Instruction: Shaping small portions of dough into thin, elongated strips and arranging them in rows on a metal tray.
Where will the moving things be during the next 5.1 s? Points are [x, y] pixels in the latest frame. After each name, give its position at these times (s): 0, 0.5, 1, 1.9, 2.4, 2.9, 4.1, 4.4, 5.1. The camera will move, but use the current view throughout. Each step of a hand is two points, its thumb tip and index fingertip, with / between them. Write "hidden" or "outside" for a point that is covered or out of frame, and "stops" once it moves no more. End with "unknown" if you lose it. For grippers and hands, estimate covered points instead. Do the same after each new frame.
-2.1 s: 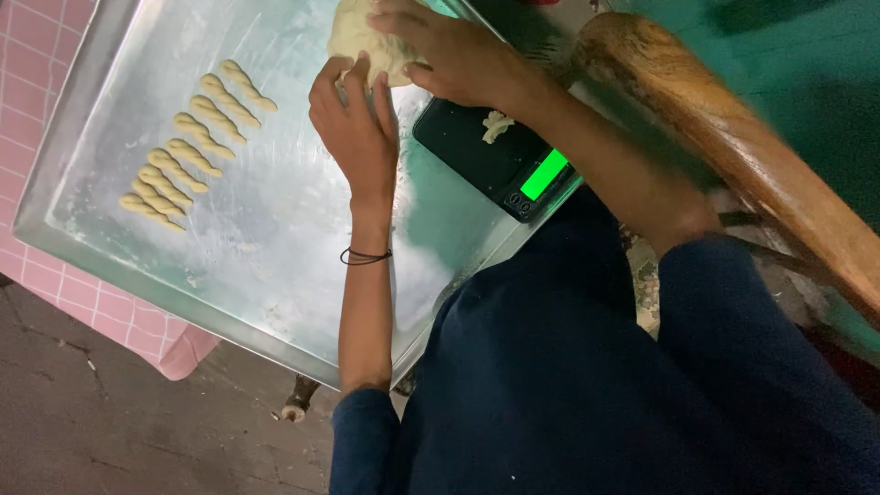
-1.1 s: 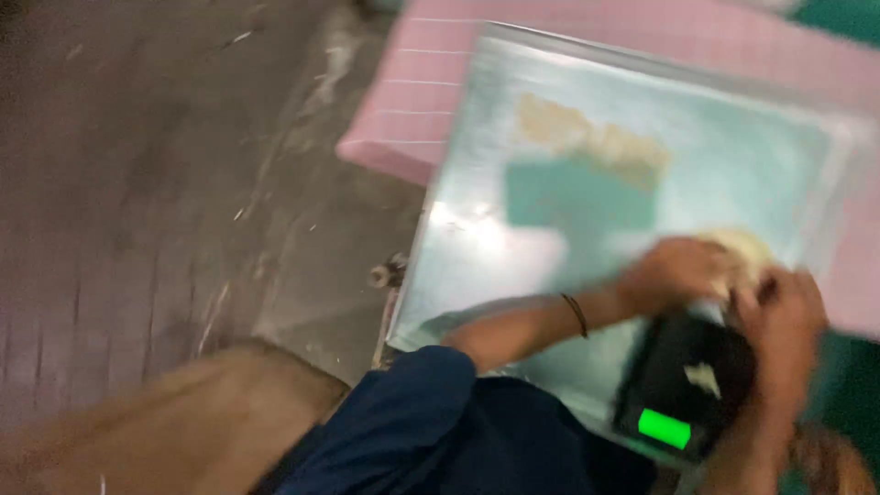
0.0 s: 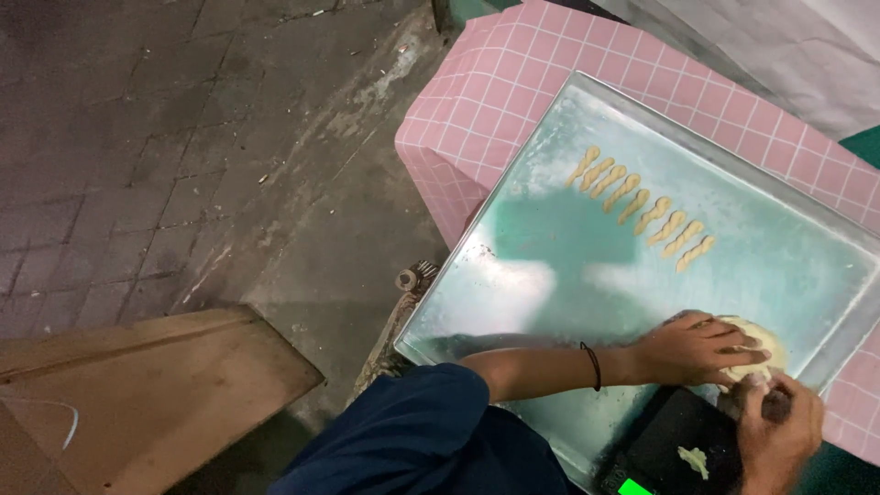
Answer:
small dough portion: [694, 461] [694, 461] [694, 461] [720, 467] [731, 473] [731, 473] [644, 380] [626, 397] [603, 391]
left hand: [738, 384]/[765, 357] [741, 382]/[767, 356] [726, 388]/[747, 387] [745, 387]/[775, 365] [741, 387]/[771, 364] [741, 388]/[767, 366] [634, 372]/[640, 368] [612, 385]/[618, 380] [598, 385]/[613, 369]
right hand: [758, 381]/[784, 373] [768, 383]/[768, 376] [760, 463]/[784, 467] [730, 480]/[735, 478] outside/[770, 485] [774, 493]/[774, 481] [638, 378]/[667, 364] [624, 391]/[628, 382] [601, 394]/[623, 382]

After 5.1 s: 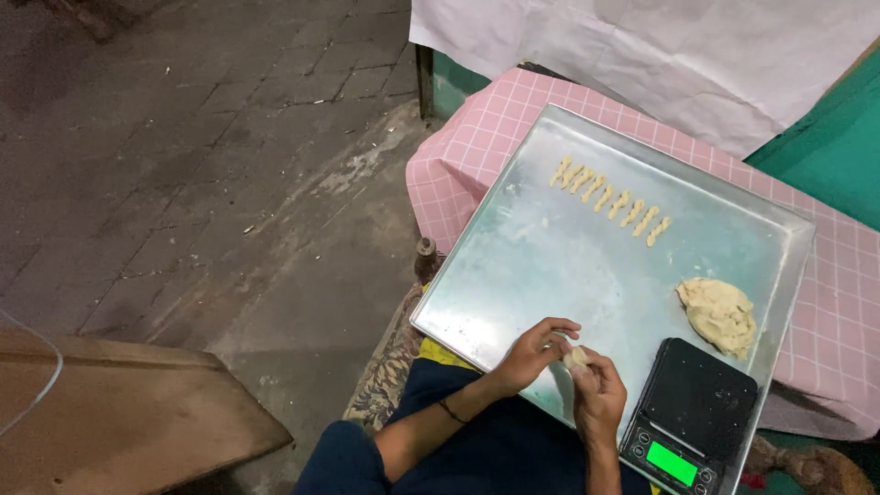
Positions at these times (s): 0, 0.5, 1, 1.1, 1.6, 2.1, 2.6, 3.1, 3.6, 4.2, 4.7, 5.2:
small dough portion: [575, 357] [573, 358] [580, 356] [574, 351] [577, 362] [571, 360] [584, 361] [569, 350] [556, 341] [566, 339] [558, 342] [576, 344]
left hand: [569, 345]/[580, 331] [579, 370]/[578, 352] [584, 373]/[582, 353] [578, 358]/[575, 353] [579, 364]/[579, 357] [569, 349]/[579, 334] [576, 364]/[583, 354] [571, 357]/[572, 342] [563, 345]/[556, 349] [563, 341]/[560, 333] [562, 341]/[560, 335] [567, 353]/[571, 338]
right hand: [573, 371]/[590, 359] [585, 363]/[581, 361] [592, 362]/[588, 351] [588, 360]/[589, 349] [586, 366]/[582, 353] [573, 373]/[572, 367] [589, 367]/[591, 348] [573, 359]/[574, 352] [554, 363]/[562, 343] [570, 350]/[571, 343] [564, 354]/[564, 352] [584, 351]/[587, 341]

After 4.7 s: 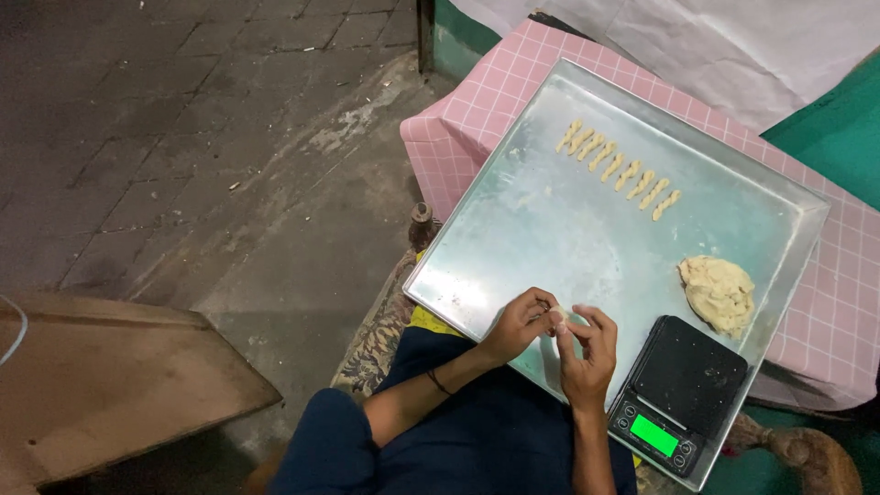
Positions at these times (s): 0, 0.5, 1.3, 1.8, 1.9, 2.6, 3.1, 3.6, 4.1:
left hand: [560, 316]/[559, 310] [565, 328]/[570, 313] [560, 315]/[567, 304] [551, 315]/[568, 290] [556, 317]/[573, 292] [558, 313]/[560, 310] [561, 311]/[566, 309] [565, 322]/[571, 308] [565, 319]/[563, 314]
right hand: [562, 329]/[562, 326] [581, 326]/[585, 316] [561, 321]/[567, 315] [563, 324]/[572, 316] [570, 326]/[590, 313] [553, 326]/[561, 319] [563, 324]/[569, 320] [578, 326]/[580, 325] [560, 324]/[568, 317]

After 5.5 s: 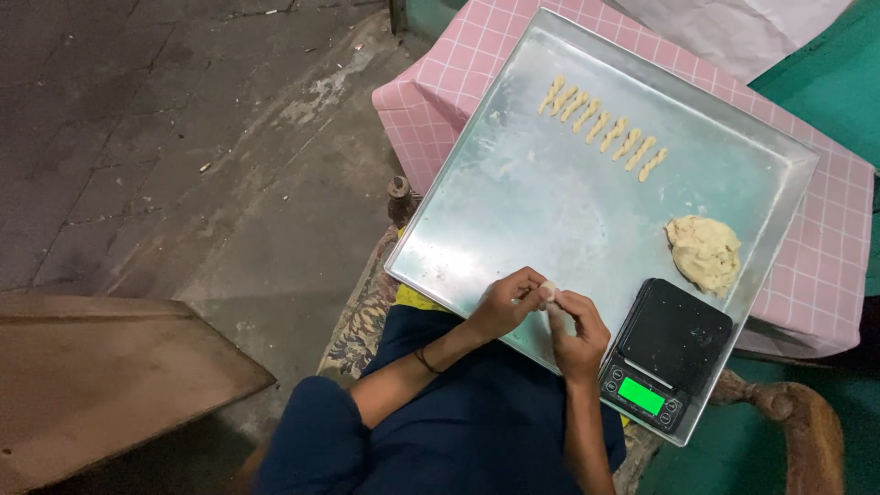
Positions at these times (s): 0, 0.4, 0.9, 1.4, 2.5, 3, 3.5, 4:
small dough portion: [547, 290] [552, 292] [550, 290] [555, 299] [537, 274] [538, 275] [542, 279] [551, 284]
left hand: [551, 291]/[552, 290] [556, 297]/[555, 289] [554, 296]/[556, 285] [549, 293]/[562, 290] [531, 265]/[541, 273] [534, 267]/[544, 270] [546, 277]/[552, 273] [544, 284]/[558, 273]
right hand: [547, 299]/[558, 297] [560, 299]/[566, 294] [558, 296]/[561, 296] [569, 305]/[569, 306] [705, 339]/[677, 336] [532, 287]/[540, 282] [541, 289]/[555, 277] [556, 289]/[560, 287]

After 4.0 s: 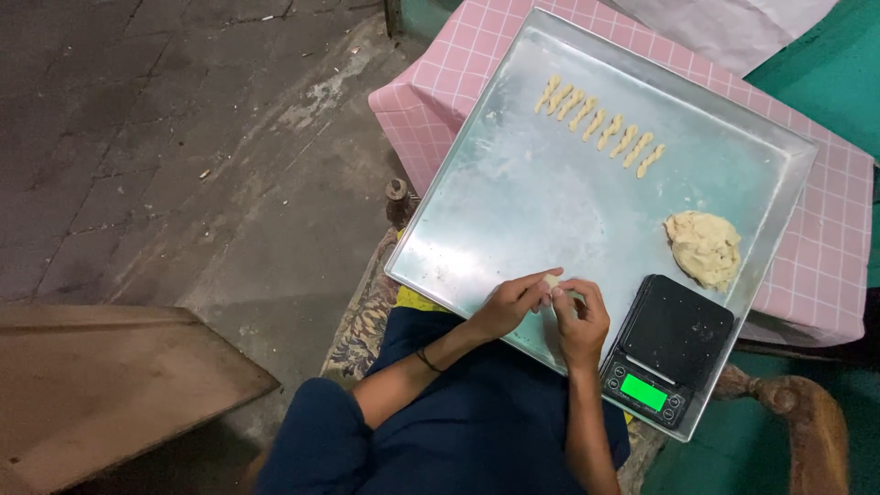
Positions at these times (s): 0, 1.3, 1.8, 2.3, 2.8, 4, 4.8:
left hand: [545, 283]/[558, 271] [551, 289]/[550, 285] [545, 286]/[553, 288] [549, 293]/[568, 287] [550, 292]/[552, 294] [553, 290]/[554, 305] [550, 290]/[535, 311]
right hand: [557, 287]/[561, 285] [559, 287]/[562, 288] [552, 293]/[560, 294] [564, 293]/[573, 287] [552, 293]/[559, 294] [558, 292]/[568, 289] [543, 303]/[550, 297]

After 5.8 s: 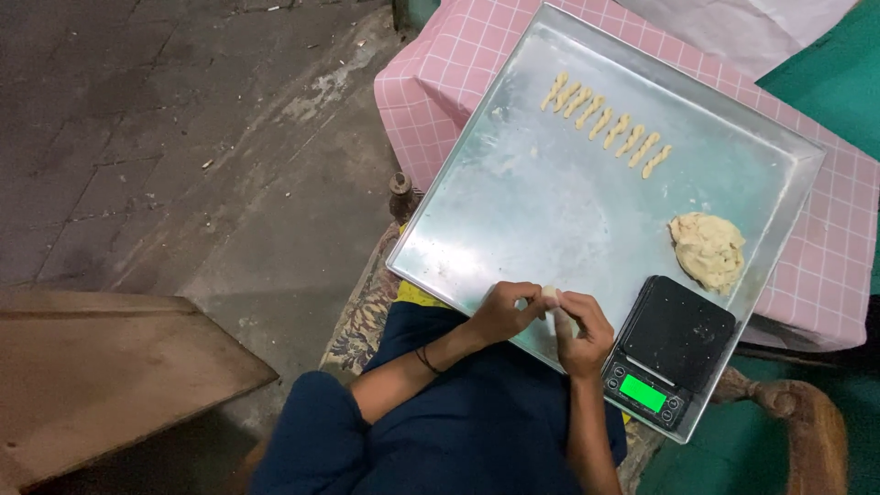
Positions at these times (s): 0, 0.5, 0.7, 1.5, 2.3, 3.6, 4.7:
small dough portion: [550, 294] [570, 296] [555, 292] [559, 292] [534, 296] hidden hidden
left hand: [556, 297]/[540, 316] [560, 304]/[554, 292] [557, 301]/[556, 277] [557, 297]/[559, 284] [539, 261]/[558, 266] [565, 306]/[602, 277] [561, 294]/[596, 269]
right hand: [550, 303]/[556, 297] [575, 298]/[576, 302] [563, 299]/[568, 299] [567, 294]/[573, 291] [525, 309]/[530, 304] [562, 390]/[566, 314] [554, 371]/[570, 316]

